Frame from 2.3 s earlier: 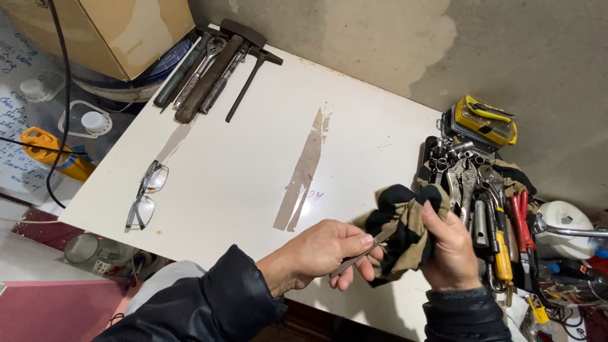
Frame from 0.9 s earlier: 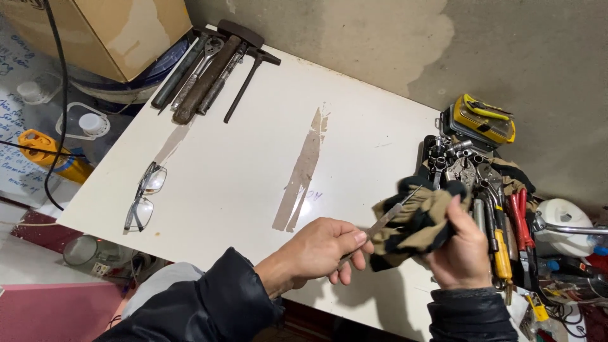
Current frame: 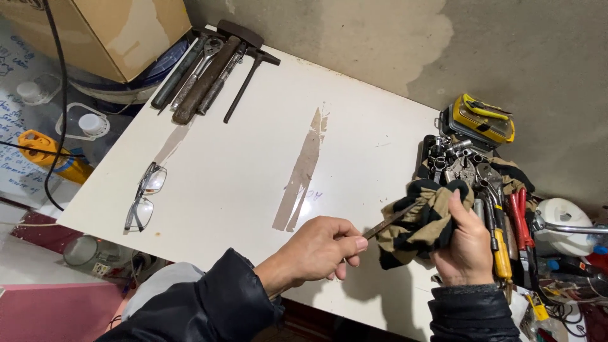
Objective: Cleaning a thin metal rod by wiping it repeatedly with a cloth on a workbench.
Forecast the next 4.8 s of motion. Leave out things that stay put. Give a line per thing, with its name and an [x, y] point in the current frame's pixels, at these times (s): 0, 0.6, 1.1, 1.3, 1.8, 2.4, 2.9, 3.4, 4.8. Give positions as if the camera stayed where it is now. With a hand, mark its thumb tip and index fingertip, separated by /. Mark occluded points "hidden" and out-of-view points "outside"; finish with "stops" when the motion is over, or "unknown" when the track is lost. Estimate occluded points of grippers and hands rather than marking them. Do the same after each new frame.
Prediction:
thin rusty metal file: [380, 227] [377, 228] [378, 229] [367, 250] [381, 230] [377, 233] [380, 236] [372, 226] [400, 234]
tan and black striped cloth: [420, 221] [403, 232] [412, 224] [397, 228] [401, 238] [399, 240] [401, 239] [420, 222] [442, 222]
left hand: [364, 243]/[363, 255] [372, 242]/[367, 250] [362, 237]/[373, 256] [370, 242]/[375, 261] [368, 240]/[367, 252] [371, 244]/[366, 247] [373, 251]/[370, 253] [363, 232]/[368, 246] [383, 250]/[382, 251]
right hand: [455, 191]/[433, 188] [416, 204]/[407, 202] [447, 194]/[409, 187] [406, 214]/[389, 200] [410, 215]/[404, 205] [408, 210]/[403, 207] [408, 215]/[402, 205] [452, 194]/[429, 186] [467, 185]/[451, 175]

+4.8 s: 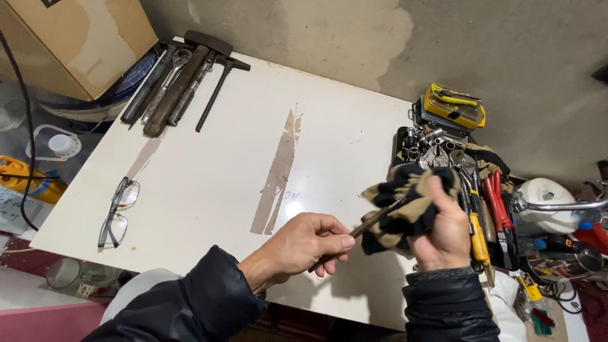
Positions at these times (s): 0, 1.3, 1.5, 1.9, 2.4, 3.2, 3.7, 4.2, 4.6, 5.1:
thin rusty metal file: [367, 225] [357, 227] [362, 226] [349, 221] [357, 215] [347, 228] [355, 225] [356, 229] [351, 222] [347, 227]
tan and black striped cloth: [407, 209] [384, 220] [390, 213] [374, 210] [393, 212] [363, 227] [380, 215] [378, 218] [371, 222] [364, 224]
left hand: [350, 242]/[352, 244] [360, 238]/[356, 236] [355, 238]/[357, 245] [348, 233]/[344, 240] [346, 232]/[350, 242] [350, 231]/[354, 235] [352, 236]/[355, 244] [351, 235]/[359, 251] [350, 232]/[355, 235] [351, 235]/[357, 232]
right hand: [426, 171]/[411, 163] [390, 188]/[387, 188] [401, 182]/[389, 178] [387, 186]/[369, 178] [420, 181]/[395, 179] [372, 200]/[359, 199] [392, 187]/[385, 192] [389, 192]/[377, 189] [390, 189]/[354, 188] [371, 197]/[364, 200]

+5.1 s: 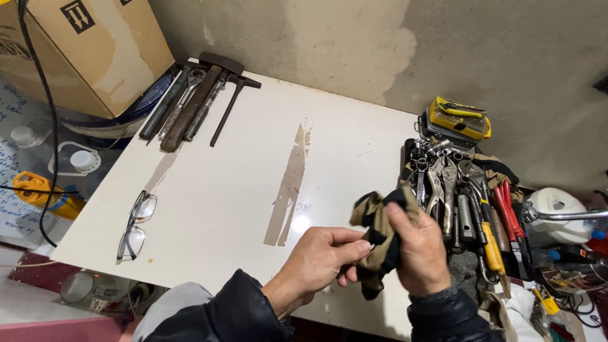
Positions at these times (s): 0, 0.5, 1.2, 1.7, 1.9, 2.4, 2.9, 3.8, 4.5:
thin rusty metal file: [366, 237] [379, 237] [371, 232] [355, 238] [353, 252] [374, 225] [367, 219] [335, 165] [383, 187]
tan and black striped cloth: [382, 234] [404, 228] [392, 238] [372, 246] [378, 246] [401, 227] [368, 235] [383, 215] [343, 210]
left hand: [371, 245]/[375, 242] [373, 253]/[379, 256] [374, 248]/[370, 243] [360, 247]/[359, 245] [361, 235]/[363, 253] [365, 242]/[364, 242] [362, 236]/[359, 221] [328, 196]/[333, 186] [358, 225]/[357, 222]
right hand: [388, 207]/[381, 210] [419, 196]/[405, 191] [396, 209]/[389, 199] [367, 218]/[367, 216] [374, 219]/[371, 218] [427, 191]/[400, 190] [393, 205]/[365, 197] [415, 216]/[405, 201] [367, 209]/[352, 195]

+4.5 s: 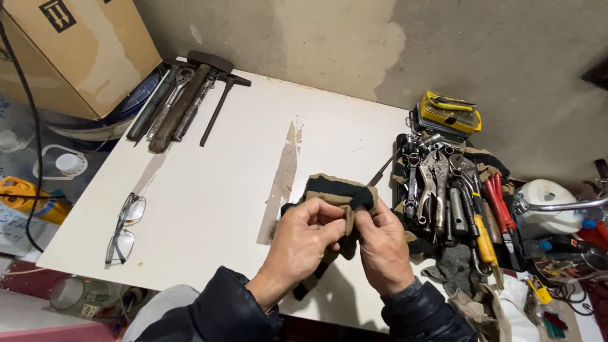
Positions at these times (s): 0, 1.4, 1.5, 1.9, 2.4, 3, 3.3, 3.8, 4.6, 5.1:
thin rusty metal file: [371, 183] [359, 203] [357, 198] [347, 194] [343, 200] [352, 204] [349, 176] [356, 210] [357, 200] [358, 210]
tan and black striped cloth: [333, 207] [370, 229] [363, 243] [356, 265] [383, 197] [380, 196] [354, 218] [389, 198] [362, 207] [385, 201]
left hand: [348, 222]/[346, 218] [353, 224]/[361, 225] [350, 224]/[359, 225] [342, 215]/[355, 219] [338, 214]/[343, 203] [345, 220]/[354, 210] [337, 213]/[347, 214] [348, 222]/[358, 212] [346, 218]/[359, 214] [353, 229]/[354, 211]
right hand: [356, 205]/[342, 192] [376, 209]/[376, 200] [359, 222]/[361, 221] [351, 257]/[332, 235] [394, 210]/[384, 162] [380, 190]/[377, 161] [344, 216]/[342, 196] [386, 190]/[388, 170] [369, 207]/[363, 195] [394, 223]/[383, 180]

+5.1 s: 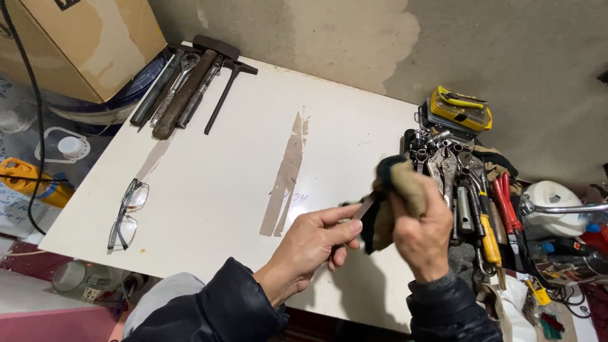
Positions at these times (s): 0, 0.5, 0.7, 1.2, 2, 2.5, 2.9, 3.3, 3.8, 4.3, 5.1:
thin rusty metal file: [366, 206] [372, 211] [373, 215] [375, 221] [372, 228] [372, 226] [373, 230] [377, 235] [379, 239] [372, 225] [375, 230]
tan and black striped cloth: [394, 198] [403, 196] [399, 195] [393, 209] [397, 211] [401, 209] [403, 213] [406, 214] [406, 215] [392, 214] [396, 210]
left hand: [360, 225]/[361, 207] [365, 234]/[367, 212] [368, 236]/[373, 216] [363, 233]/[367, 249] [371, 247]/[367, 258] [371, 249]/[355, 255] [372, 257]/[355, 257] [369, 244]/[373, 264] [372, 251]/[378, 269] [366, 241]/[371, 254] [370, 238]/[380, 256]
right hand: [402, 220]/[393, 176] [409, 181]/[415, 157] [410, 179]/[409, 164] [409, 190]/[395, 177] [404, 191]/[392, 181] [412, 184]/[402, 177] [413, 185]/[406, 180] [416, 185]/[404, 181] [416, 185]/[408, 180] [401, 190]/[387, 180] [408, 189]/[392, 179]

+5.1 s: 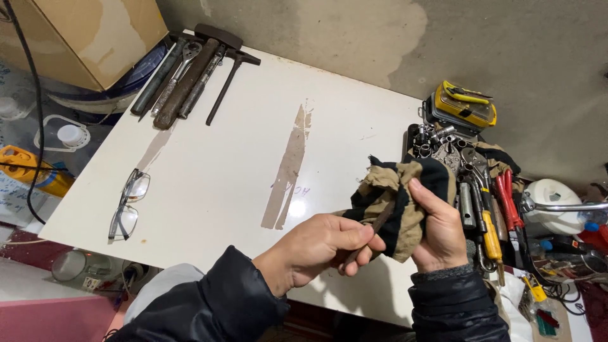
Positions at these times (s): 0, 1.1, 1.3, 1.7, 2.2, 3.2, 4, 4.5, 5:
thin rusty metal file: [378, 223] [363, 222] [363, 206] [359, 220] [357, 219] [371, 204] [369, 210] [369, 209] [369, 186]
tan and black striped cloth: [399, 204] [394, 212] [407, 204] [384, 209] [392, 207] [405, 209] [392, 207] [391, 211] [374, 223]
left hand: [373, 231]/[382, 250] [361, 235]/[344, 251] [354, 224]/[348, 247] [365, 229]/[345, 244] [368, 228]/[358, 243] [359, 214]/[373, 227] [360, 211]/[374, 219] [358, 210]/[373, 219] [356, 208]/[364, 208]
right hand: [411, 183]/[396, 173] [394, 188]/[389, 183] [427, 177]/[422, 175] [385, 187]/[381, 178] [400, 182]/[394, 175] [415, 182]/[421, 170] [395, 188]/[401, 168] [392, 195]/[396, 177] [368, 209]/[369, 204]

